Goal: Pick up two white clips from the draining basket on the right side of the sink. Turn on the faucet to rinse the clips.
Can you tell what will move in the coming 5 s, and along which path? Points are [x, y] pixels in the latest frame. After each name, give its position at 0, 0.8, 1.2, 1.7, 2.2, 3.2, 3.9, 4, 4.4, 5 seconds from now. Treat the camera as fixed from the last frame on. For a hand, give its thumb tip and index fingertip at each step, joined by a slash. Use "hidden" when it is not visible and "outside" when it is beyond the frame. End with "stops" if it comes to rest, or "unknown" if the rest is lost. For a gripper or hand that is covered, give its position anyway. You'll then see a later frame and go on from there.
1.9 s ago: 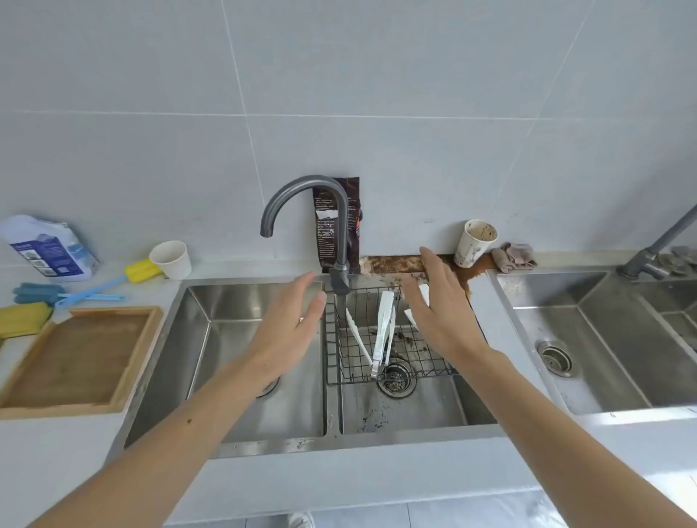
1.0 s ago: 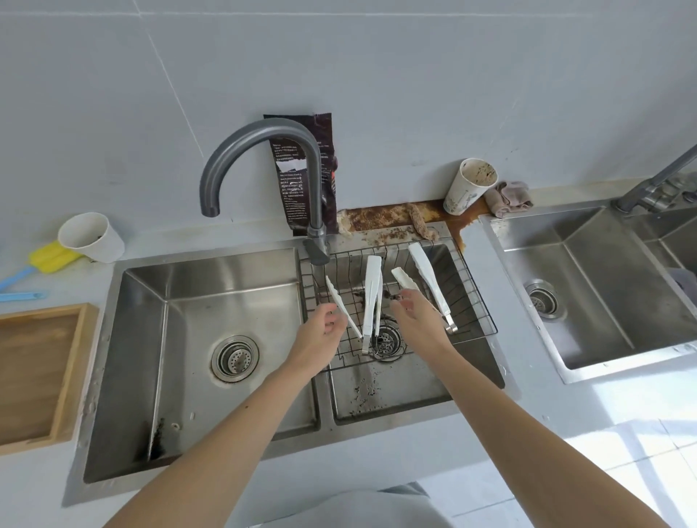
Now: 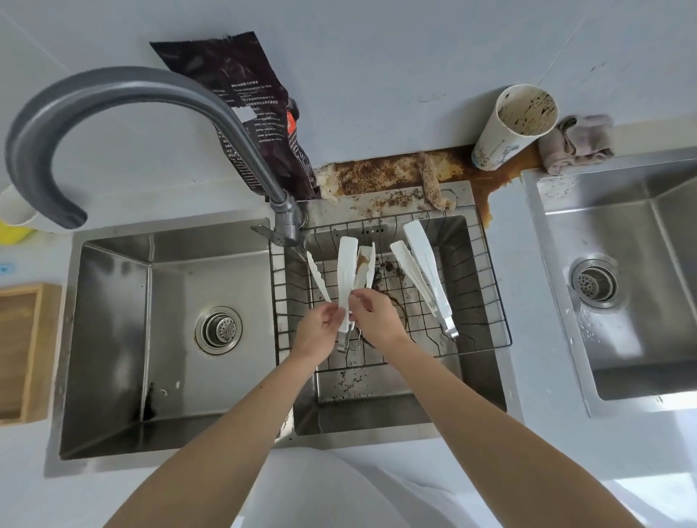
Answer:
white plastic tongs: [348, 283] [330, 291] [319, 306] [258, 357] [154, 408] [155, 374] [122, 368] [121, 366] [130, 357] [142, 350]
left hand: [344, 308]/[344, 309] [335, 331]/[342, 325] [339, 348]/[349, 343] [282, 401]/[295, 388] [145, 461]/[180, 419] [162, 404]/[173, 371] [123, 401]/[150, 370] [119, 399]/[151, 371] [119, 382]/[156, 357] [127, 374]/[167, 352]
right hand: [352, 298]/[349, 294] [340, 305]/[336, 302] [335, 325]/[323, 321] [267, 375]/[261, 374] [145, 431]/[154, 439] [171, 394]/[155, 393] [255, 218]/[272, 227] [262, 212]/[277, 222] [271, 217]/[286, 221] [281, 233]/[292, 237]

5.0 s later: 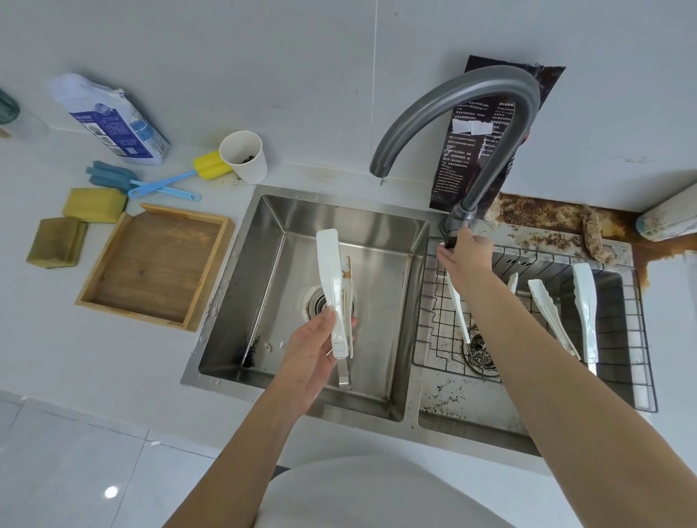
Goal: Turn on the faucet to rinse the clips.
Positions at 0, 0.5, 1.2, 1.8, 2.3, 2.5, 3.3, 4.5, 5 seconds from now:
white plastic tongs: [335, 296] [333, 297] [348, 285] [341, 281] [369, 285] [381, 276] [398, 247] [409, 239] [410, 232]
left hand: [331, 311]/[345, 306] [330, 315]/[342, 308] [350, 305]/[360, 300] [346, 299]/[356, 304] [353, 279]/[367, 279] [370, 269]/[377, 260] [384, 240]/[395, 232] [392, 199]/[398, 212] [392, 189]/[400, 200]
right hand: [459, 236]/[457, 244] [457, 236]/[450, 242] [387, 289]/[383, 287] [339, 317]/[334, 326] [363, 322]/[351, 333] [373, 311]/[360, 321] [393, 276]/[379, 284] [399, 272]/[381, 283] [398, 268]/[381, 279]

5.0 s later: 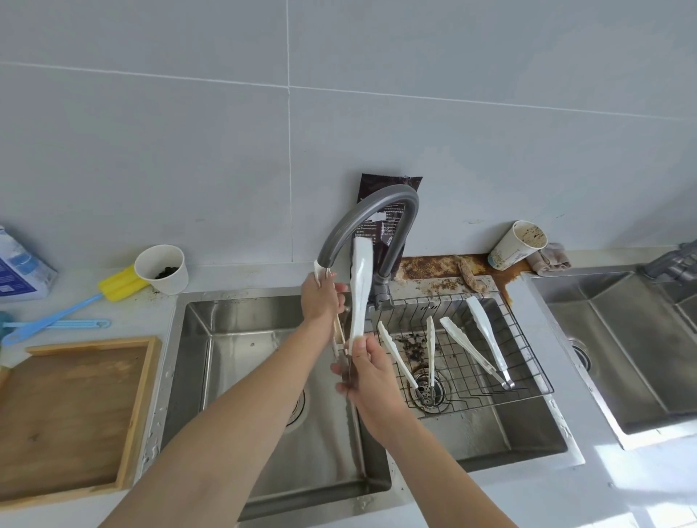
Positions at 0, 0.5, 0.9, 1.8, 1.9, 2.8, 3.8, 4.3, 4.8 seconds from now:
white plastic tongs: [354, 305] [362, 302] [360, 302] [366, 306] [368, 296] [370, 294] [355, 304] [350, 299] [350, 288]
left hand: [327, 273]/[335, 280] [334, 265]/[340, 270] [327, 268]/[335, 272] [328, 265]/[336, 266] [335, 263]/[343, 266] [340, 258]/[345, 265] [340, 260]/[357, 271] [342, 258]/[355, 270] [361, 277]/[364, 282]
right hand: [356, 338]/[346, 352] [367, 336]/[356, 349] [363, 339]/[350, 352] [370, 340]/[357, 355] [372, 331]/[361, 345] [379, 328]/[365, 341] [366, 343]/[358, 357] [363, 344]/[357, 369] [368, 321]/[365, 351]

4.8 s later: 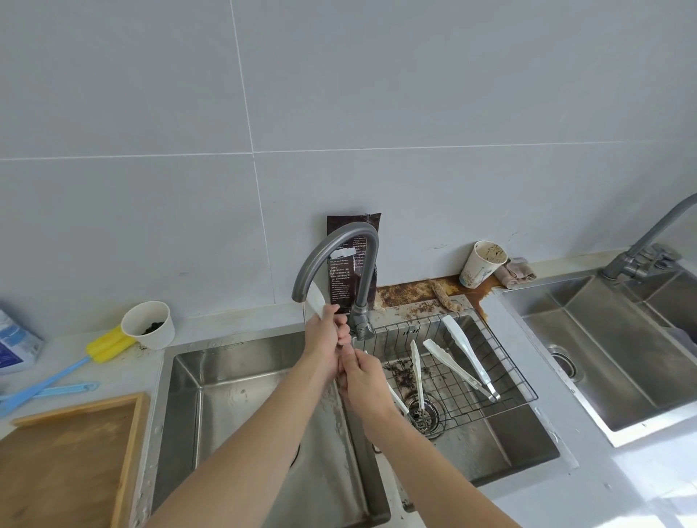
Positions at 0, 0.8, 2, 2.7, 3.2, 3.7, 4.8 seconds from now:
white plastic tongs: [325, 318] [324, 329] [310, 330] [313, 329] [321, 338] [315, 344] [309, 349]
left hand: [336, 308]/[338, 311] [319, 294]/[327, 297] [292, 288]/[302, 287] [286, 278]/[299, 291] [313, 304]/[313, 310] [284, 309]/[281, 325] [293, 300]/[303, 307]
right hand: [344, 347]/[343, 374] [343, 347]/[342, 377] [337, 357]/[336, 387] [349, 365]/[347, 394] [342, 359]/[342, 392] [358, 366]/[355, 369] [322, 385]/[317, 404]

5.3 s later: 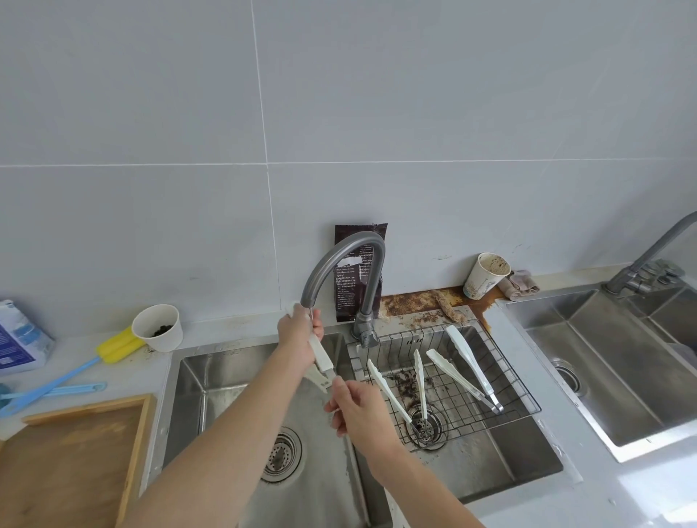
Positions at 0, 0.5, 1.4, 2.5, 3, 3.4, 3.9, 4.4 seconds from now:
white plastic tongs: [316, 351] [317, 347] [314, 345] [330, 340] [329, 341] [341, 348] [339, 344] [312, 336]
left hand: [307, 307]/[313, 314] [305, 305]/[313, 308] [295, 296]/[304, 300] [315, 298]/[326, 301] [313, 302]/[311, 297] [313, 314]/[317, 308] [306, 322]/[309, 317] [314, 335]/[323, 334]
right hand: [333, 379]/[327, 408] [338, 368]/[330, 398] [343, 368]/[337, 401] [349, 354]/[341, 387] [368, 356]/[360, 373] [399, 357]/[383, 360] [382, 387]/[378, 387] [332, 396]/[332, 390]

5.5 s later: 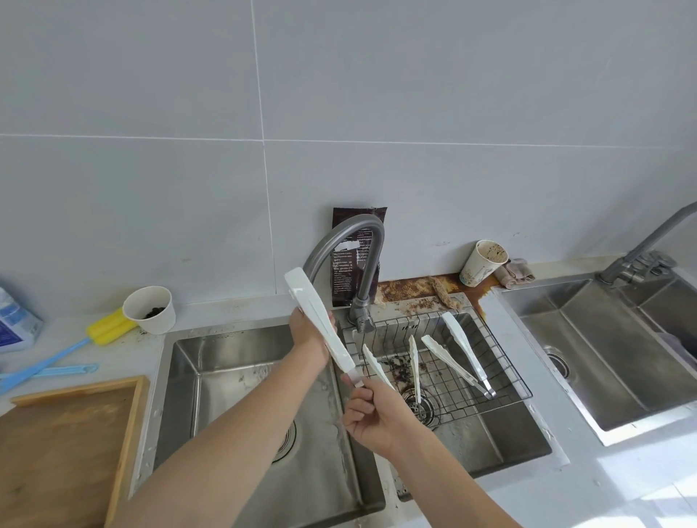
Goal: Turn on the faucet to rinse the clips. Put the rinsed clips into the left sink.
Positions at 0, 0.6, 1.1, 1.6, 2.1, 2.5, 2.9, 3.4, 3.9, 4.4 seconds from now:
white plastic tongs: [322, 324] [319, 321] [316, 320] [319, 324] [313, 380] [313, 425] [313, 441] [319, 450] stops
left hand: [310, 311]/[318, 309] [305, 305]/[315, 306] [300, 300]/[313, 303] [304, 314]/[318, 320] [290, 364]/[297, 367] [292, 421]/[299, 428] [300, 450]/[290, 435] [309, 472]/[309, 457] [312, 483]/[315, 456] [314, 459]/[312, 457]
right hand: [353, 384]/[345, 380] [344, 383]/[340, 378] [345, 381]/[339, 379] [344, 379]/[330, 390] [328, 395]/[327, 398] [326, 449]/[320, 454] [325, 468]/[326, 458] [328, 473]/[332, 467] [329, 476]/[334, 470] [334, 466]/[334, 458]

